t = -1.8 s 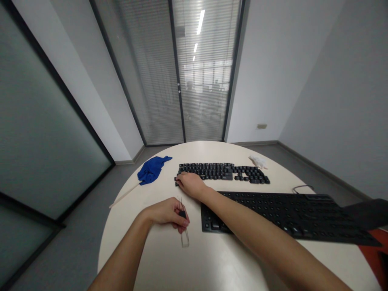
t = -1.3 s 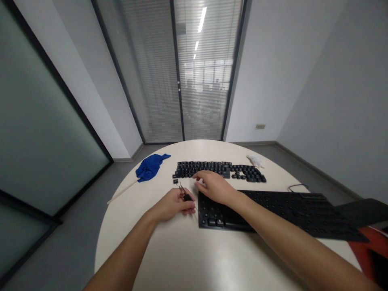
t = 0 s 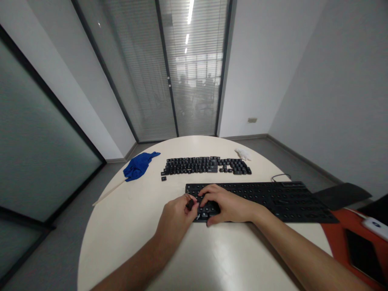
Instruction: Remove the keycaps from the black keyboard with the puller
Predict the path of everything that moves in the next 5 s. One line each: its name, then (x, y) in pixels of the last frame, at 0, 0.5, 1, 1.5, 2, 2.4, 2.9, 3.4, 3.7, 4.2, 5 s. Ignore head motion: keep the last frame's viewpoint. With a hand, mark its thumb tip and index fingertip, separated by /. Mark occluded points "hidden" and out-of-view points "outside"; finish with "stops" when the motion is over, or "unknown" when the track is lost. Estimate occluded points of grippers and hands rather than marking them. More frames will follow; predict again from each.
wire keycap puller with black handle: (190, 205) (195, 207) (188, 201) (181, 195) (182, 195) (183, 195) (181, 191) (183, 193) (182, 193) (185, 193) (184, 195)
small black keycap: (198, 217) (197, 214) (197, 211) (196, 208) (196, 199) (197, 194) (199, 192) (199, 193) (199, 193) (199, 193) (197, 197)
left hand: (194, 205)/(196, 203) (197, 208)/(199, 207) (194, 204)/(192, 212) (192, 195)/(188, 202) (193, 193)/(191, 197) (194, 191)/(193, 191) (190, 189)/(188, 188) (192, 191)/(190, 192) (192, 190)/(189, 193) (193, 193)/(193, 192) (190, 195)/(193, 193)
right hand: (209, 227)/(202, 208) (209, 228)/(202, 208) (201, 225)/(198, 213) (195, 215)/(193, 209) (198, 204)/(195, 198) (198, 194)/(200, 193) (200, 197)/(197, 190) (200, 198)/(198, 192) (199, 198)/(198, 193) (199, 199)/(199, 193) (196, 202)/(193, 196)

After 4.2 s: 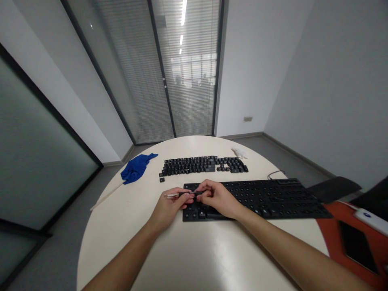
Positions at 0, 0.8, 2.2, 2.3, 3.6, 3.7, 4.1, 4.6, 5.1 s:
wire keycap puller with black handle: (183, 194) (183, 196) (195, 222) (194, 222) (173, 202) (173, 204) stops
small black keycap: (198, 193) (196, 197) (200, 201) (200, 201) (192, 189) (189, 184) (171, 179) (168, 180) (167, 178)
left hand: (191, 194)/(191, 193) (188, 196)/(191, 194) (197, 220)/(201, 221) (197, 220)/(199, 220) (174, 205)/(178, 204) (174, 209)/(178, 207) (175, 212)/(177, 210) stops
right hand: (198, 199)/(198, 193) (195, 202)/(191, 196) (202, 207)/(200, 203) (203, 207)/(200, 202) (193, 193)/(191, 189) (190, 189)/(188, 185) (173, 180)/(170, 178) (173, 180)/(168, 178) (169, 179)/(166, 178)

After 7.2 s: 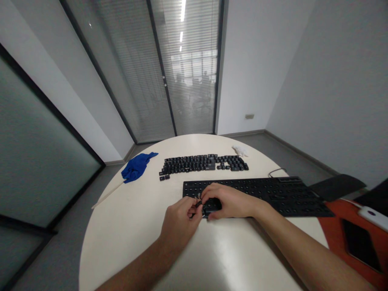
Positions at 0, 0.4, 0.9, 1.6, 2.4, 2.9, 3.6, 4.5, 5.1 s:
wire keycap puller with black handle: (198, 204) (192, 198) (191, 197) (183, 189) (185, 190) (188, 190) (183, 188) (187, 196) (177, 185)
small black keycap: (204, 212) (200, 210) (199, 209) (197, 200) (200, 189) (201, 191) (200, 191) (199, 198) (203, 196)
left hand: (198, 207)/(200, 208) (195, 201)/(196, 200) (196, 199)/(198, 200) (189, 188)/(189, 191) (191, 190)/(191, 189) (193, 192)/(192, 190) (188, 188)/(188, 188) (188, 192)/(185, 198) (181, 183)/(177, 187)
right hand: (210, 221)/(202, 207) (207, 221)/(202, 208) (204, 217)/(201, 209) (200, 206)/(196, 200) (201, 187)/(201, 188) (199, 195)/(203, 190) (202, 196)/(198, 189) (201, 200)/(201, 194) (211, 195)/(199, 194)

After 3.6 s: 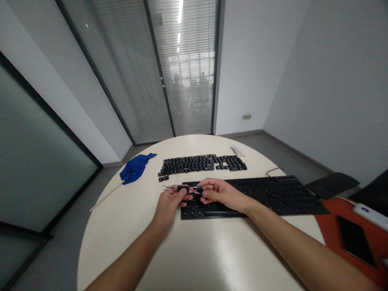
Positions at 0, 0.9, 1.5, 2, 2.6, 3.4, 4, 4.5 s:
wire keycap puller with black handle: (183, 188) (187, 196) (176, 186) (176, 186) (176, 191) (185, 215) stops
small black keycap: (199, 191) (199, 198) (203, 196) (203, 196) (200, 195) (175, 177) (169, 175) (169, 175)
left hand: (188, 188)/(188, 188) (188, 192)/(185, 199) (181, 183)/(176, 187) (181, 187)/(177, 185) (181, 194)/(183, 192) (179, 217)/(188, 216) stops
right hand: (202, 196)/(198, 190) (202, 201)/(201, 194) (211, 195)/(198, 194) (203, 199)/(201, 195) (201, 201)/(199, 192) (178, 179)/(175, 178) (173, 176)/(169, 172) (169, 178)/(168, 173)

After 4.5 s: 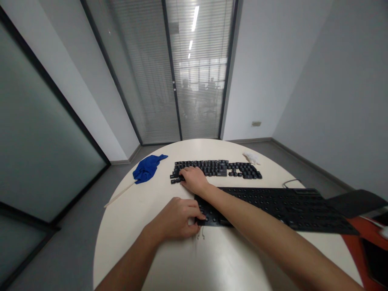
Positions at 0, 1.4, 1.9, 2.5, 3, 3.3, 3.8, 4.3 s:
wire keycap puller with black handle: (200, 222) (199, 225) (200, 218) (200, 206) (208, 210) (210, 205) (218, 199) (223, 201)
black keyboard: (272, 209) (272, 209) (272, 209) (269, 210) (258, 216) stops
long black space bar keycap: (234, 222) (234, 222) (234, 222) (234, 223) (224, 230) stops
left hand: (197, 225)/(204, 221) (195, 228)/(205, 225) (196, 220)/(205, 219) (205, 209)/(207, 208) (211, 214)/(212, 212) (215, 210)/(214, 209) (208, 201)/(205, 198) (216, 212)/(215, 212)
right hand: (182, 181)/(181, 176) (176, 182)/(176, 177) (204, 183)/(203, 179) (243, 223)/(228, 197) (230, 228)/(216, 201) (224, 228)/(216, 213) (230, 197)/(228, 201) (221, 190)/(217, 201)

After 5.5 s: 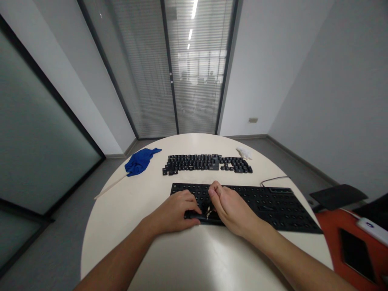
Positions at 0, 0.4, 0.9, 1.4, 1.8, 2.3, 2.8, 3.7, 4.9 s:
wire keycap puller with black handle: (212, 203) (207, 205) (209, 210) (212, 205) (213, 207) (212, 212) (213, 209) (214, 209) (222, 193)
long black space bar keycap: (207, 218) (207, 218) (207, 218) (207, 218) (204, 217) (204, 217) (204, 217) (204, 218) (203, 200)
left hand: (200, 223)/(201, 216) (199, 221)/(200, 217) (200, 222)/(200, 216) (201, 224)/(200, 216) (201, 223)/(201, 216) (201, 223)/(200, 216) (202, 225)/(201, 216) (201, 227)/(200, 215) (196, 201)/(197, 200)
right hand: (210, 190)/(210, 198) (202, 200)/(204, 205) (201, 222)/(208, 219) (204, 215)/(207, 214) (209, 222)/(206, 216) (210, 220)/(207, 218) (211, 218)/(206, 219) (213, 218)/(208, 219) (212, 199)/(210, 197)

